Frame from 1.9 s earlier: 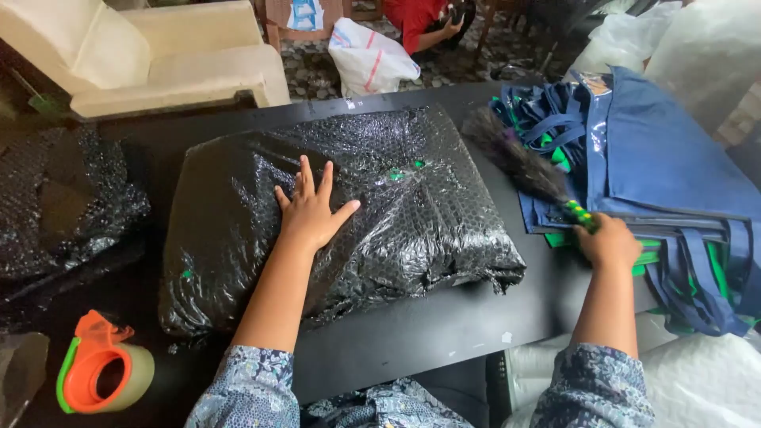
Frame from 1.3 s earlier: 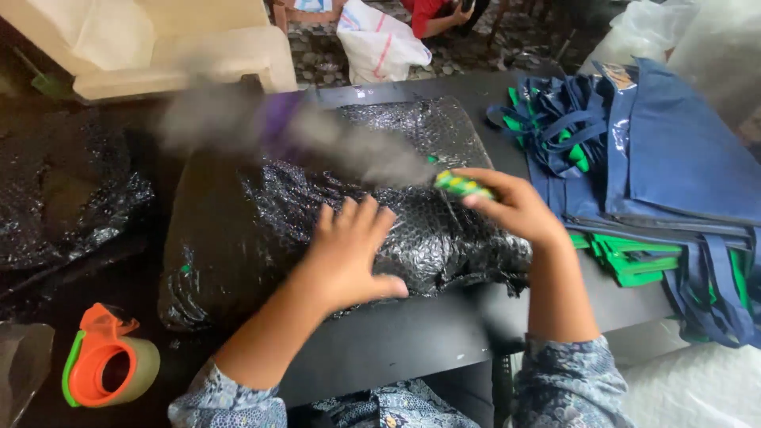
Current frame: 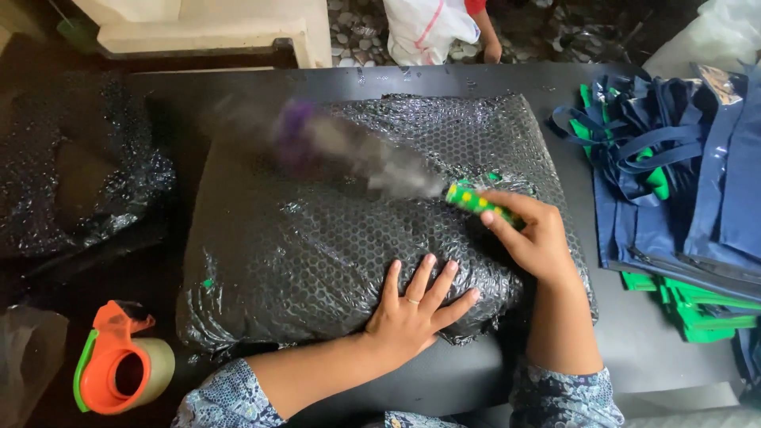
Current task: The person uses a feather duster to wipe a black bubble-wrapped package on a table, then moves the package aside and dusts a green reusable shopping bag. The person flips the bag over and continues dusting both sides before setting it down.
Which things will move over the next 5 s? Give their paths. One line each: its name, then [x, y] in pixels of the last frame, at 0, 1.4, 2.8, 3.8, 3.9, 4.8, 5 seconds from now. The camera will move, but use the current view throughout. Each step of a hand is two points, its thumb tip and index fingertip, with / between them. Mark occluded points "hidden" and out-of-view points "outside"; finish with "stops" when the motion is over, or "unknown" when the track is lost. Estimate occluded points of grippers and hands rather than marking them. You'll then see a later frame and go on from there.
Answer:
feather duster with green handle: [375, 164] [483, 165] [552, 203] [634, 182] [638, 182] [413, 107] [373, 137]
left hand: [434, 327]/[478, 293] [431, 337]/[473, 294] [434, 338]/[474, 293] [436, 337]/[476, 293] [437, 336]/[476, 292] [436, 336]/[471, 294] [431, 312]/[473, 293]
right hand: [484, 215]/[481, 197] [590, 232]/[589, 213] [704, 265]/[700, 256] [728, 292]/[702, 272] [731, 293]/[697, 274] [499, 209]/[541, 202] [460, 173]/[487, 167]

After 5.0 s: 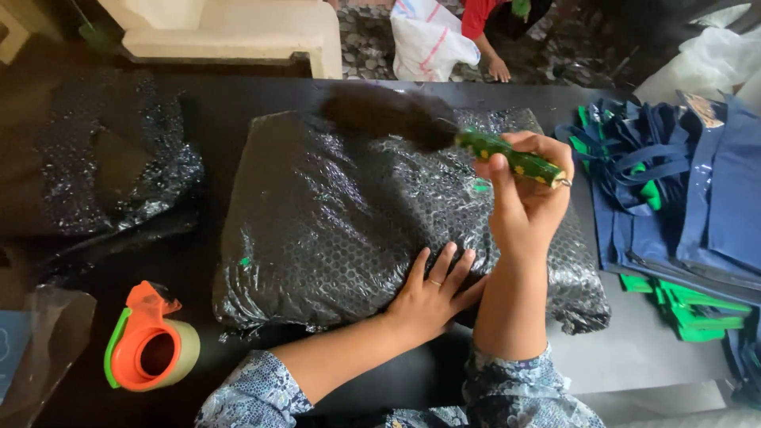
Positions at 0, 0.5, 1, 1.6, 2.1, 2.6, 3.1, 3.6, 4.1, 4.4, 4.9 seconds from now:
feather duster with green handle: [422, 122] [442, 104] [533, 112] [514, 117] [328, 231] [327, 178] [347, 152] [331, 173] [632, 151] [624, 154] [640, 215]
left hand: [451, 299]/[495, 275] [457, 296]/[489, 275] [457, 306]/[489, 276] [449, 304]/[488, 275] [452, 302]/[487, 276] [453, 297]/[485, 274] [460, 297]/[483, 274] [450, 306]/[483, 276] [455, 321]/[491, 278] [451, 325]/[491, 280] [452, 327]/[492, 280]
right hand: [499, 154]/[521, 150] [509, 161]/[530, 152] [526, 149]/[530, 148] [520, 146]/[520, 150] [452, 222]/[464, 209] [448, 224]/[455, 211] [418, 208]/[417, 205] [425, 204]/[427, 189] [746, 251]/[726, 244] [673, 191]/[712, 184] [696, 251]/[759, 258]

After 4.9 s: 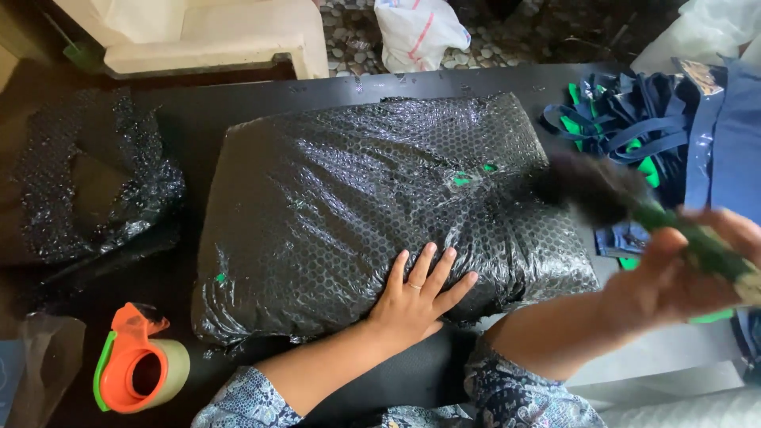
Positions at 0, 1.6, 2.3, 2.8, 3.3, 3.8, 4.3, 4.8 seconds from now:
feather duster with green handle: [612, 200] [618, 312] [597, 337] [562, 318] [499, 349] [645, 352] [645, 357] [645, 365]
left hand: [442, 323]/[474, 275] [483, 411]/[495, 377] [414, 376]/[412, 374] [415, 378]/[413, 376] [410, 371]/[426, 350] [419, 375]/[417, 378] [311, 358]/[315, 351] [202, 304]/[190, 281]
right hand: [673, 236]/[738, 240] [753, 349]/outside outside/[758, 330] [701, 294]/[702, 276] [640, 283]/[632, 261] outside unknown

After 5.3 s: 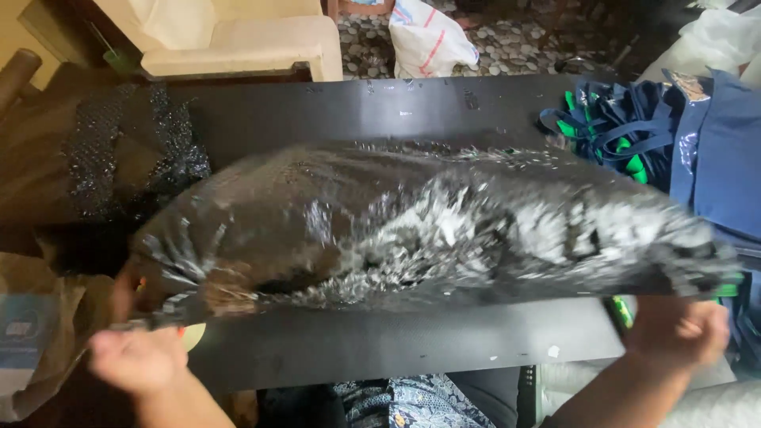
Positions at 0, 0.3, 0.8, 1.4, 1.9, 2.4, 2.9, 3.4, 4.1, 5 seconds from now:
feather duster with green handle: [616, 303] [616, 303] [616, 303] [616, 303] [598, 220] [362, 109] [385, 54] [350, 90] [350, 95] [475, 75]
black bubble-wrapped package: [416, 220] [392, 187] [380, 154] [382, 185] [374, 183] stops
left hand: [103, 335]/[135, 270] [92, 340]/[5, 250] [255, 214]/[218, 196] [247, 253]/[211, 226] [355, 266]/[353, 242] [453, 317]/[473, 285] [442, 323]/[449, 318] [436, 322]/[441, 322] [435, 320]/[441, 321] [432, 316]/[436, 319]
right hand: [711, 306]/[688, 246] [727, 298]/[741, 258] [531, 225]/[553, 199] [558, 266]/[567, 240] [623, 300]/[626, 312] [500, 211]/[491, 182] [459, 138]/[456, 127] [454, 154]/[446, 146] [452, 152]/[445, 147] [570, 157]/[570, 147]

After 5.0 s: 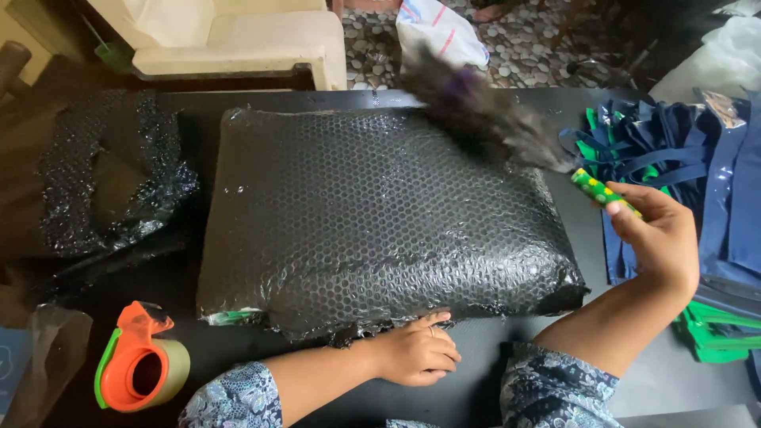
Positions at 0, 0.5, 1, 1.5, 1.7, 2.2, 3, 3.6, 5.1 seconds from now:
feather duster with green handle: [523, 137] [485, 158] [460, 219] [548, 162] [565, 230] [588, 200] [583, 260] [481, 111] [419, 139]
left hand: [446, 371]/[449, 373] [445, 370]/[450, 373] [446, 370]/[450, 373] [452, 375]/[430, 366] [454, 369]/[437, 369] [450, 359]/[426, 363] [440, 349]/[448, 360] [445, 356]/[450, 362] [442, 356]/[447, 364]
right hand: [609, 203]/[609, 189] [577, 203]/[575, 191] [575, 225]/[571, 206] [708, 189]/[685, 178] [716, 204]/[684, 203] [713, 222]/[687, 220] [702, 221]/[680, 215] [598, 202]/[591, 181] [498, 204]/[505, 185]

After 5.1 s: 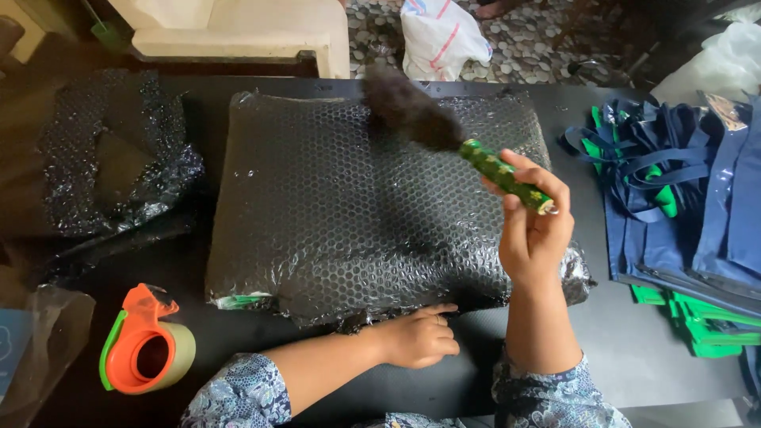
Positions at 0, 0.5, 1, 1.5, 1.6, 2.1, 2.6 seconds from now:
feather duster with green handle: [440, 128] [516, 113] [298, 233] [286, 251] [299, 254] [292, 243] [448, 130]
right hand: [517, 196]/[524, 177] [559, 175]/[573, 159] [436, 235]/[429, 214] [428, 257]/[418, 239] [439, 244]/[428, 224] [424, 249]/[412, 233] [575, 218]/[577, 196]

